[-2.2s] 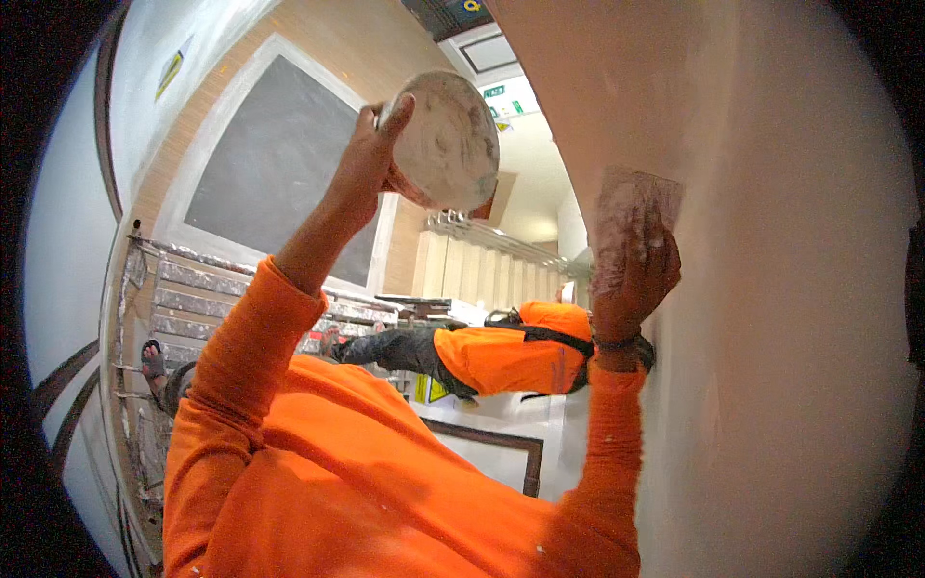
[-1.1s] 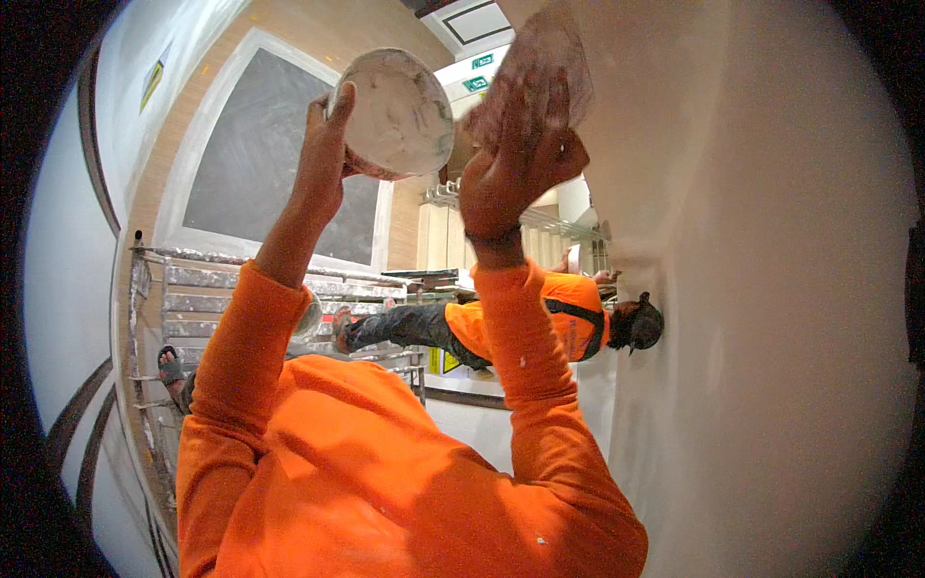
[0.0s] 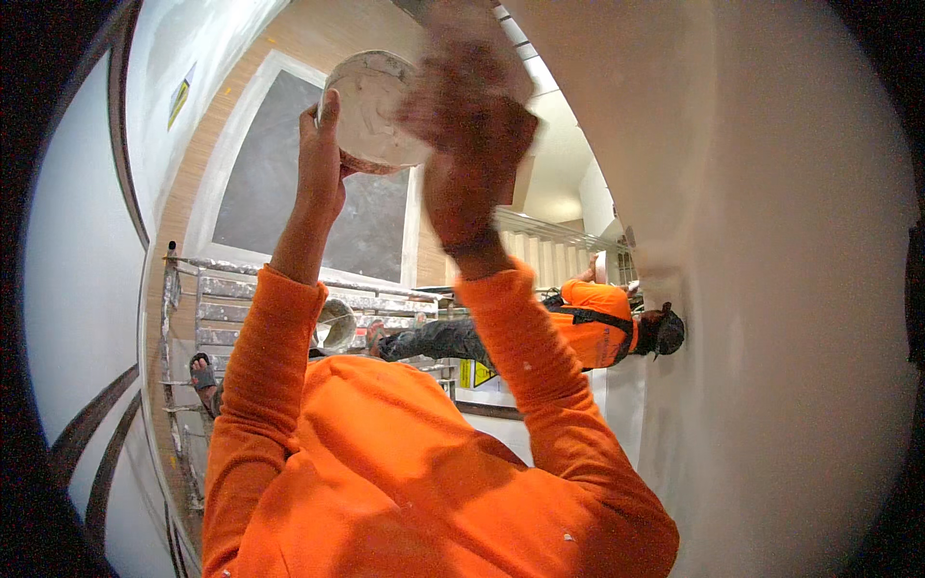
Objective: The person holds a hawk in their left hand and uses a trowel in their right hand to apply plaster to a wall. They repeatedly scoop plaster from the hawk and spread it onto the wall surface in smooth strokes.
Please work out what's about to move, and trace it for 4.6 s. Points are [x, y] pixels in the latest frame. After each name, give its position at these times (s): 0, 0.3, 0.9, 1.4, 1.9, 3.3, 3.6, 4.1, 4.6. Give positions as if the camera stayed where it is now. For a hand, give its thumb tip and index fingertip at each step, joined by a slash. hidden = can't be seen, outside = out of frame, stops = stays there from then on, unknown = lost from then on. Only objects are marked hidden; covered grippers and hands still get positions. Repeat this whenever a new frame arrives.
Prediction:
round plaster bowl: [376, 111] [396, 110] [381, 114] [401, 117] [374, 130] [350, 141] [358, 148] [353, 167] [352, 178]
flat plastering blade: [465, 69] [518, 84] [505, 40] [552, 83] [627, 134] [629, 196] [551, 110] [602, 157] [607, 204]
left hand: [332, 92]/[335, 100] [344, 89]/[348, 99] [348, 96]/[348, 106] [352, 94]/[354, 103] [322, 109]/[330, 118] [296, 124]/[308, 129] [303, 135]/[318, 137] [303, 151]/[313, 156] [300, 162]/[312, 166]
right hand: [446, 125]/[443, 87] [495, 123]/[496, 78] [462, 69]/[507, 13] [511, 116]/[531, 74] [599, 142]/[647, 136] [632, 188]/[644, 195] [517, 103]/[575, 92] [580, 166]/[601, 137] [592, 208]/[616, 208]

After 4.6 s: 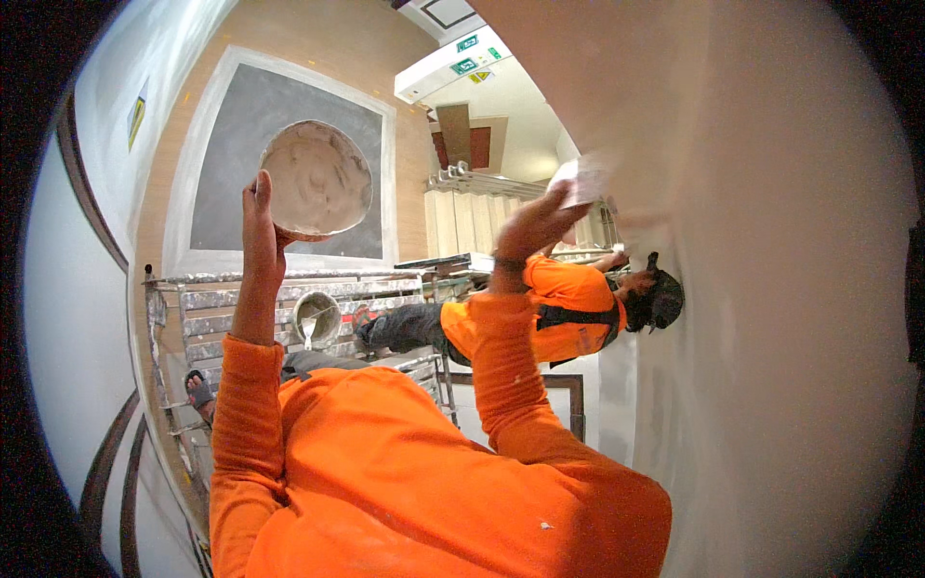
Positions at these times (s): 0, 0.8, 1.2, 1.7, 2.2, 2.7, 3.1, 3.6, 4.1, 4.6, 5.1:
round plaster bowl: [317, 179] [300, 175] [298, 166] [295, 159] [289, 160] [275, 165] [270, 176] [276, 161] [284, 167] [310, 178] [314, 181]
flat plastering blade: [581, 179] [548, 72] [420, 72] [580, 87] [564, 62] [594, 132] outside [564, 98] [588, 189] [623, 180] [626, 213]
left hand: [262, 174]/[275, 172] [243, 169]/[257, 166] [239, 159]/[253, 158] [234, 151]/[251, 150] [228, 153]/[246, 151] [214, 160]/[234, 157] [204, 176]/[224, 170] [213, 161]/[232, 156] [228, 166]/[239, 164] [258, 173]/[266, 173] [265, 177]/[272, 176]
right hand: [565, 185]/[590, 182] [493, 107]/[538, 49] [424, 127]/[421, 75] [538, 84]/[607, 89] [526, 87]/[559, 44] [578, 130]/[615, 125] outside [544, 141]/[566, 96] [574, 204]/[595, 181] [607, 194]/[630, 178] [621, 210]/[625, 208]

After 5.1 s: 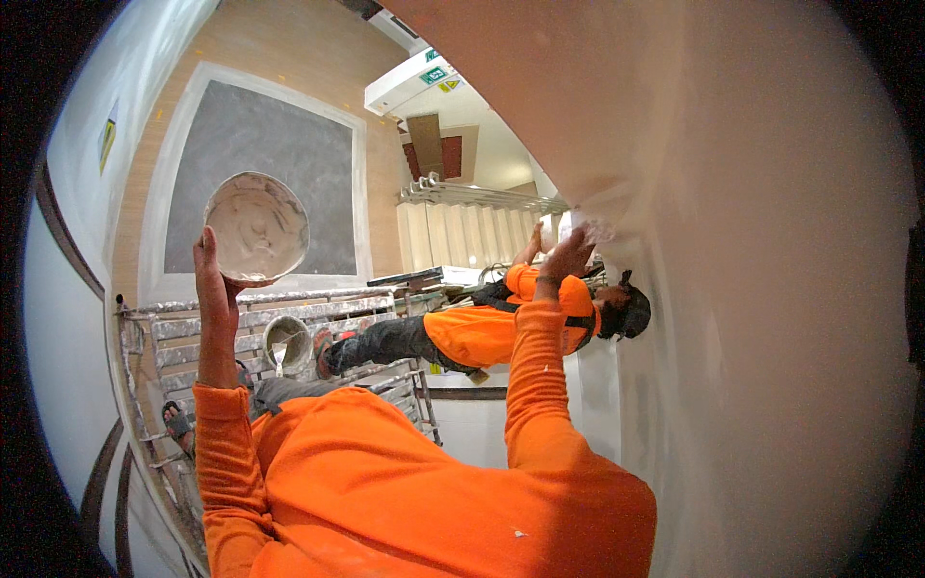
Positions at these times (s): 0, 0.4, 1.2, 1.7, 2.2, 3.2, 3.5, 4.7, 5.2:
round plaster bowl: [256, 228] [238, 233] [252, 228] [245, 234] [258, 232] [262, 237] [262, 236] [266, 241] [283, 239]
flat plastering blade: [585, 228] [543, 191] [554, 223] [537, 175] [534, 191] [500, 147] [567, 221] [553, 229] [540, 202]
left hand: [206, 231]/[216, 226] [186, 236]/[199, 230] [201, 233]/[210, 229] [195, 236]/[206, 232] [209, 233]/[217, 230] [213, 232]/[226, 234] [213, 233]/[223, 232] [217, 239]/[225, 238] [238, 236]/[244, 235]
right hand: [580, 226]/[584, 223] [533, 196]/[551, 186] [537, 231]/[552, 222] [520, 175]/[550, 165] [512, 204]/[535, 187] [470, 167]/[520, 144] [566, 218]/[579, 224] [540, 234]/[564, 218] [516, 214]/[541, 201]

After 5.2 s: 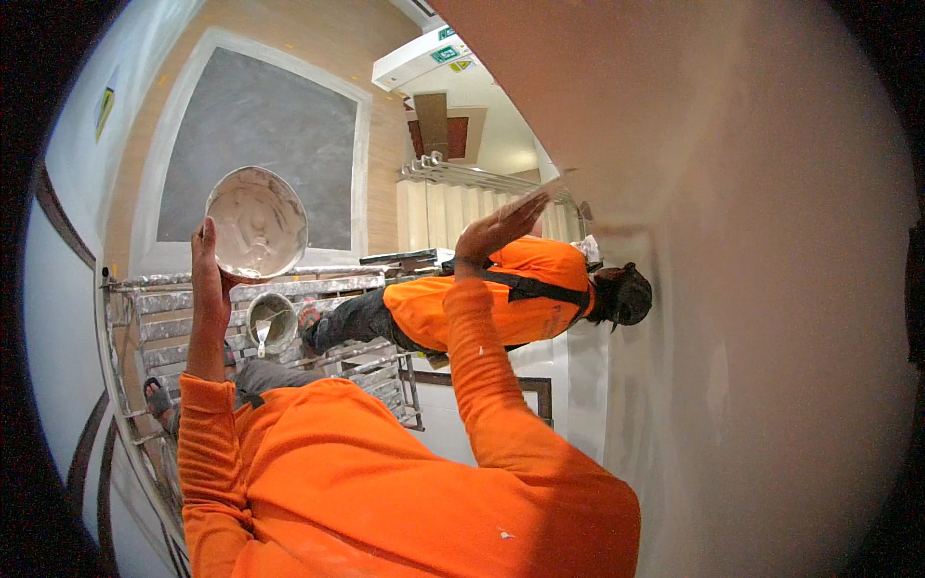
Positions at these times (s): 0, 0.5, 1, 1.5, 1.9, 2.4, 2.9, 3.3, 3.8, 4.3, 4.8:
round plaster bowl: [256, 223] [247, 221] [239, 231] [248, 228] [253, 225] [231, 225] [222, 225] [227, 224] [222, 229] [223, 233] [237, 230]
flat plastering blade: [539, 194] [593, 213] [572, 201] [584, 220] [534, 221] [586, 204] [549, 212] [531, 169] [585, 205] [540, 182] [545, 177]
left hand: [206, 221]/[216, 217] [195, 217]/[206, 216] [185, 223]/[201, 222] [199, 224]/[210, 222] [203, 223]/[214, 220] [180, 220]/[193, 221] [171, 221]/[184, 219] [176, 225]/[185, 222] [173, 227]/[185, 224] [173, 231]/[184, 227] [189, 228]/[195, 225]
right hand: [511, 204]/[540, 192] [588, 212]/[589, 210] [564, 190]/[579, 189] [578, 217]/[590, 225] [508, 226]/[528, 219] [584, 203]/[590, 205] [526, 210]/[543, 213] [506, 167]/[546, 167] [591, 205]/[594, 204] [533, 199]/[540, 190] [523, 179]/[560, 178]

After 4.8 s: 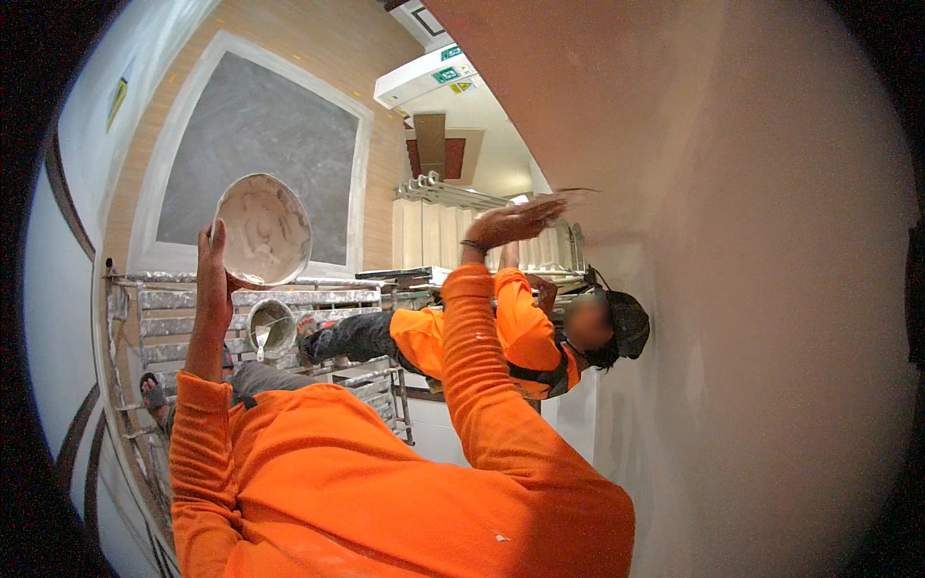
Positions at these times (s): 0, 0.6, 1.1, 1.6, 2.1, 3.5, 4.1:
round plaster bowl: [262, 230] [252, 229] [243, 229] [252, 224] [254, 222] [247, 217] [262, 240]
flat plastering blade: [546, 201] [579, 228] [548, 206] [544, 212] [563, 251] [414, 192] [292, 263]
left hand: [218, 222]/[219, 221] [207, 216]/[215, 218] [196, 218]/[205, 217] [206, 214]/[213, 214] [209, 211]/[216, 214] [198, 212]/[205, 208] [227, 222]/[227, 214]
right hand: [527, 202]/[560, 202] [562, 230]/[566, 226] [539, 204]/[568, 204] [530, 214]/[559, 202] [546, 249]/[550, 251] [403, 227]/[420, 206] [315, 267]/[302, 247]

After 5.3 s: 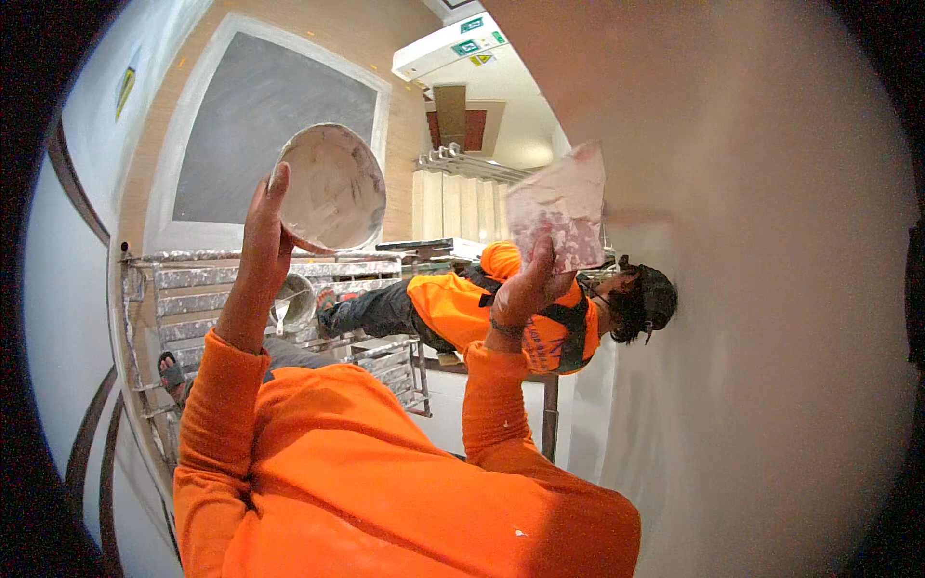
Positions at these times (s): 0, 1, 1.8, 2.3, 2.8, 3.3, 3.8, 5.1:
round plaster bowl: [330, 188] [326, 215] [292, 220] [303, 227] [296, 230] [303, 230] [301, 229] [268, 240]
flat plastering blade: [558, 210] [578, 147] [497, 148] [577, 170] [571, 192] [593, 213] [513, 120] [446, 81]
left hand: [277, 165]/[299, 166] [280, 191]/[295, 191] [239, 204]/[254, 202] [255, 209]/[268, 207] [248, 212]/[261, 208] [255, 214]/[269, 212] [249, 210]/[265, 207] [211, 229]/[236, 217]
right hand: [546, 236]/[559, 223] [547, 149]/[597, 152] [465, 172]/[497, 147] [562, 168]/[596, 172] [554, 185]/[584, 173] [583, 210]/[596, 217] [486, 152]/[539, 114] [400, 147]/[452, 81]

